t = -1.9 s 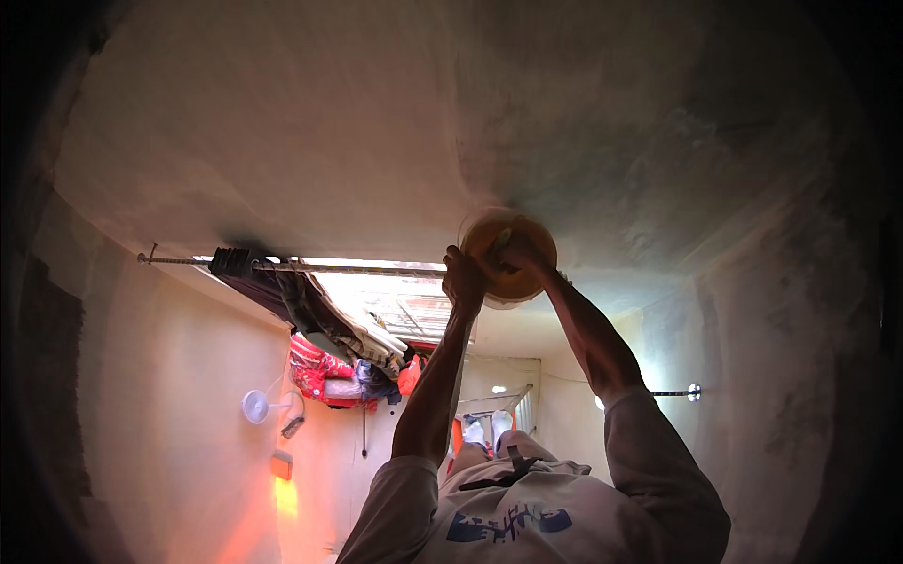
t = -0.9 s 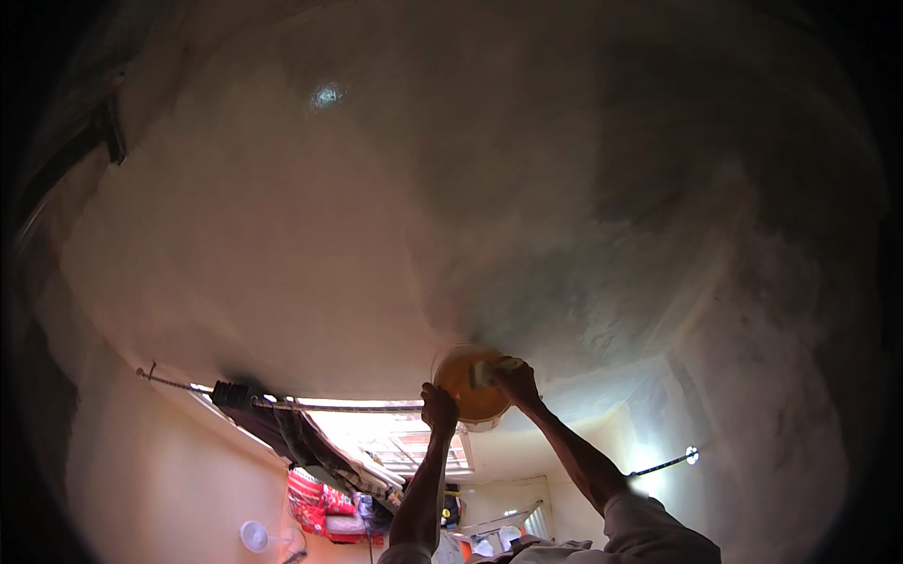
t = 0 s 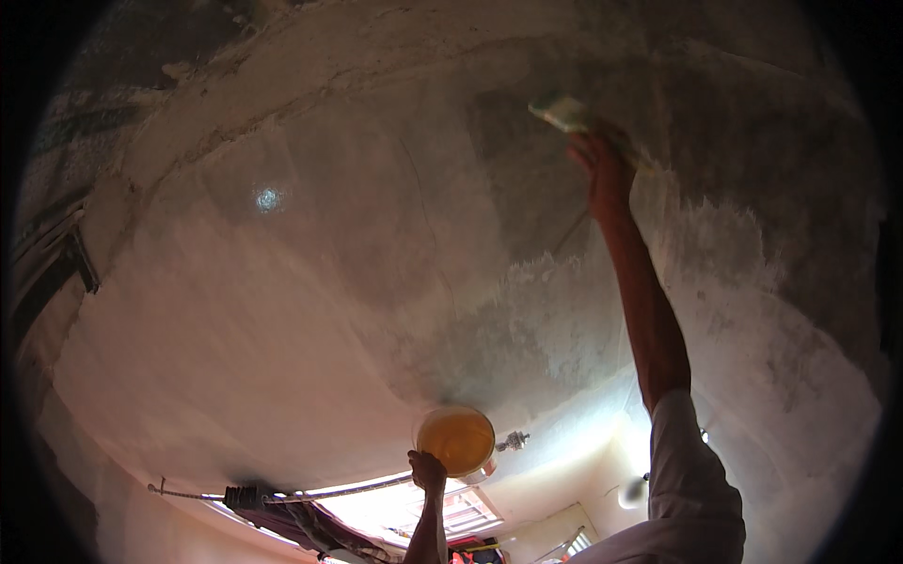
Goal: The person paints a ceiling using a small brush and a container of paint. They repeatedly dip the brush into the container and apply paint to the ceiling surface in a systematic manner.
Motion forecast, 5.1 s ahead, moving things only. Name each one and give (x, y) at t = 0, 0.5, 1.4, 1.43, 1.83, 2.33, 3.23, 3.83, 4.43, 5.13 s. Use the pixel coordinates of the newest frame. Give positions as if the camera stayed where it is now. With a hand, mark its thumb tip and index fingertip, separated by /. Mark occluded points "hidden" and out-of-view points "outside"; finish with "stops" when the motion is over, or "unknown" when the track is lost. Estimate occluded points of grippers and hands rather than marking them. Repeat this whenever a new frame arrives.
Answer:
yellow-handled paintbrush: (581, 125) (592, 70) (562, 69) (558, 69) (597, 66) (636, 58) (629, 59) (526, 65) (601, 60) (540, 67)
right hand: (592, 140)/(596, 127) (600, 70)/(602, 66) (562, 69)/(568, 64) (556, 68)/(562, 63) (604, 64)/(609, 62) (631, 56)/(638, 53) (629, 56)/(632, 53) (521, 71)/(524, 58) (587, 61)/(596, 53) (533, 65)/(535, 58)

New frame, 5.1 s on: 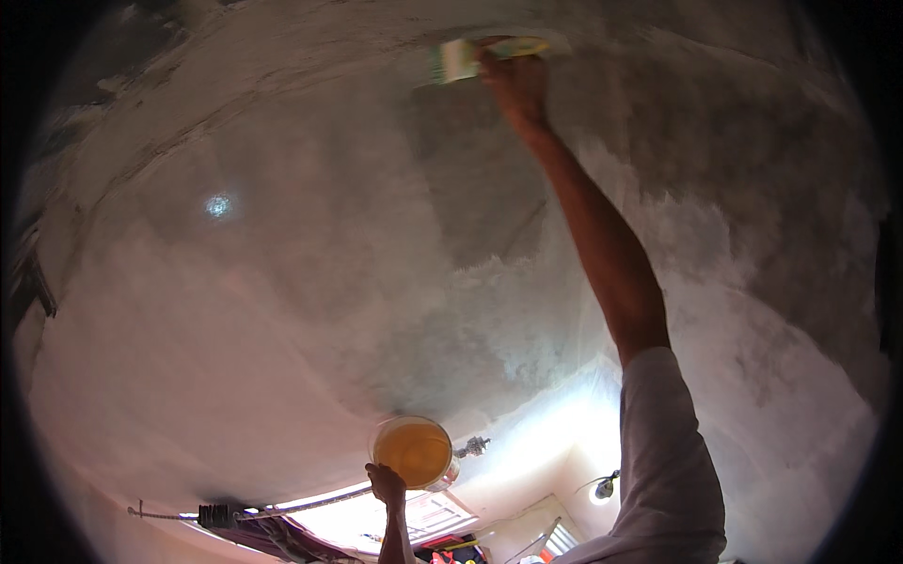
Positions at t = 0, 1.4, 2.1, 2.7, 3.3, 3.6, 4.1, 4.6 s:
yellow-handled paintbrush: (487, 55) (527, 56) (473, 178) (452, 83) (462, 111) (424, 58) (465, 183) (408, 73)
right hand: (478, 53)/(482, 46) (519, 59)/(524, 48) (485, 180)/(469, 171) (459, 99)/(446, 87) (466, 120)/(454, 109) (444, 43)/(437, 34) (478, 185)/(460, 171) (431, 51)/(420, 44)

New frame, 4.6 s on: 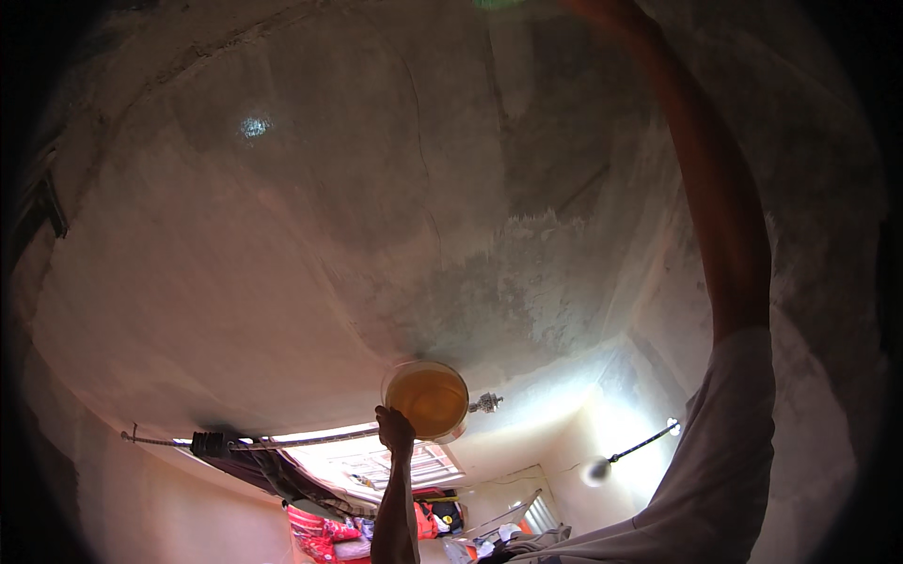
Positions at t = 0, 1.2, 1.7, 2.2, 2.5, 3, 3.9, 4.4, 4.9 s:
yellow-handled paintbrush: (502, 3) (538, 24) (531, 115) (510, 15) (528, 159) (528, 42) (528, 48) (561, 172) (524, 42)
right hand: outside (539, 33)/(527, 14) (532, 123)/(521, 107) (519, 23)/(508, 8) (541, 163)/(524, 144) (529, 62)/(520, 44) (534, 65)/(521, 47) (556, 169)/(562, 161) (523, 31)/(528, 28)

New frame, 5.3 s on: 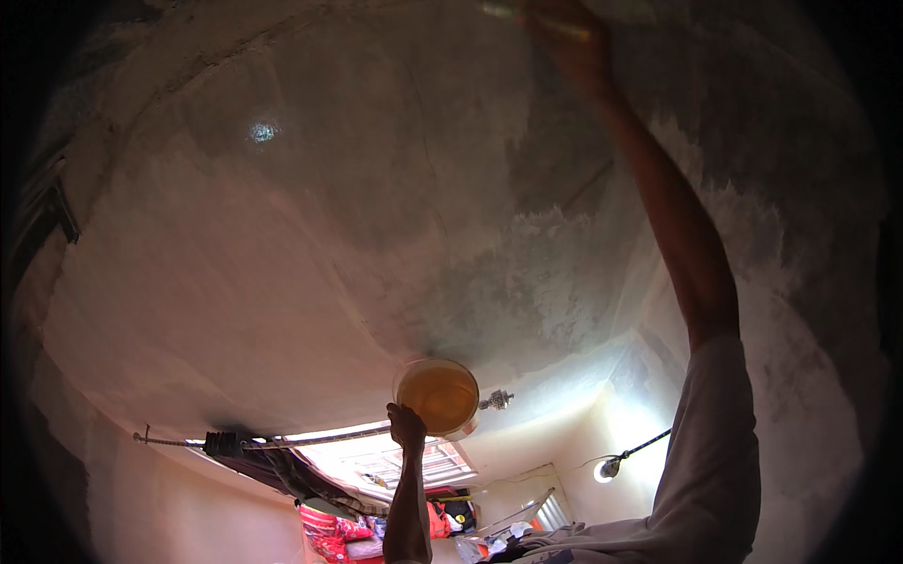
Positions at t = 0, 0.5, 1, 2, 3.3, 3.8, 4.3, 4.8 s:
yellow-handled paintbrush: (533, 20) (548, 161) (502, 257) (439, 378) (439, 389) (442, 391) (511, 345) (571, 232)
right hand: (530, 24)/(536, 15) (548, 155)/(555, 145) outside (433, 379)/(445, 372) (433, 390)/(437, 371) (437, 390)/(437, 379) (534, 343)/(528, 339) (578, 245)/(570, 228)

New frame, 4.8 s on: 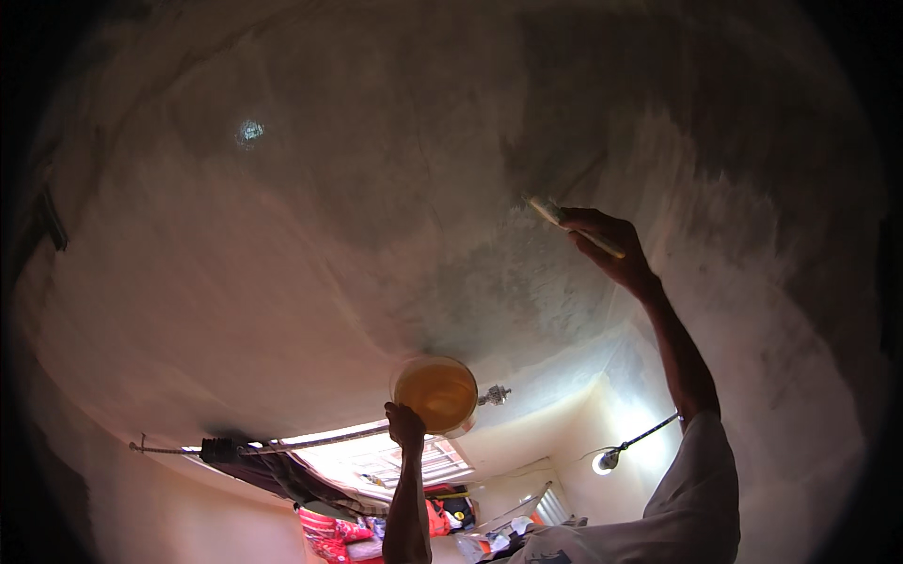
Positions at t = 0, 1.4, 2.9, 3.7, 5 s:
yellow-handled paintbrush: (570, 224) (568, 153) (545, 10) (578, 194) (557, 252)
right hand: (577, 238)/(570, 221) (580, 164)/(571, 151) (570, 3)/outside (593, 212)/(580, 198) (565, 270)/(558, 262)

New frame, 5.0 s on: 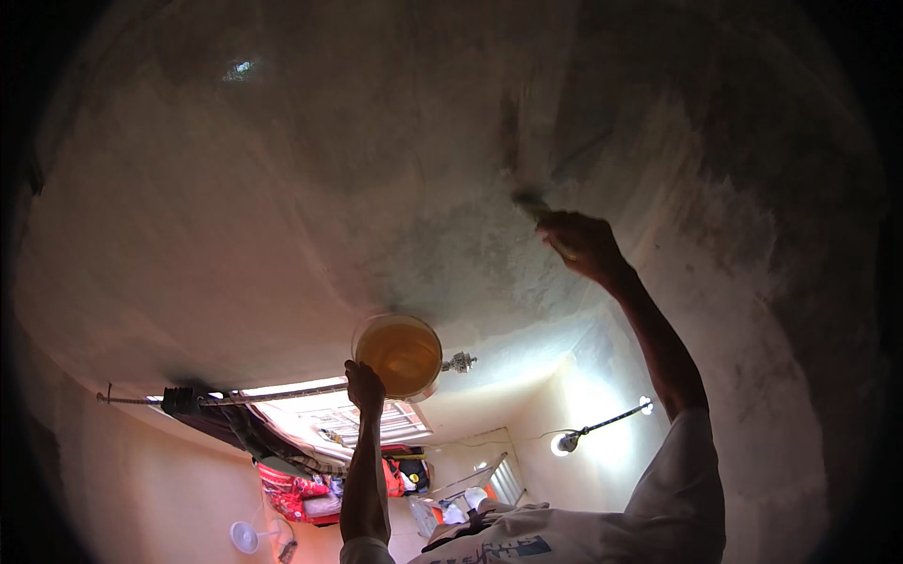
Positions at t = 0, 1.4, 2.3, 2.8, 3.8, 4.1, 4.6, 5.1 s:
yellow-handled paintbrush: (545, 221) (527, 171) (528, 147) (546, 107) (546, 78) (559, 58) (568, 194) (576, 45)
right hand: (551, 242)/(544, 232) (529, 198)/(518, 185) (528, 169)/(519, 153) (544, 115)/(544, 99) (547, 90)/(538, 70) (570, 73)/(557, 49) (572, 206)/(565, 190) (599, 77)/(589, 54)

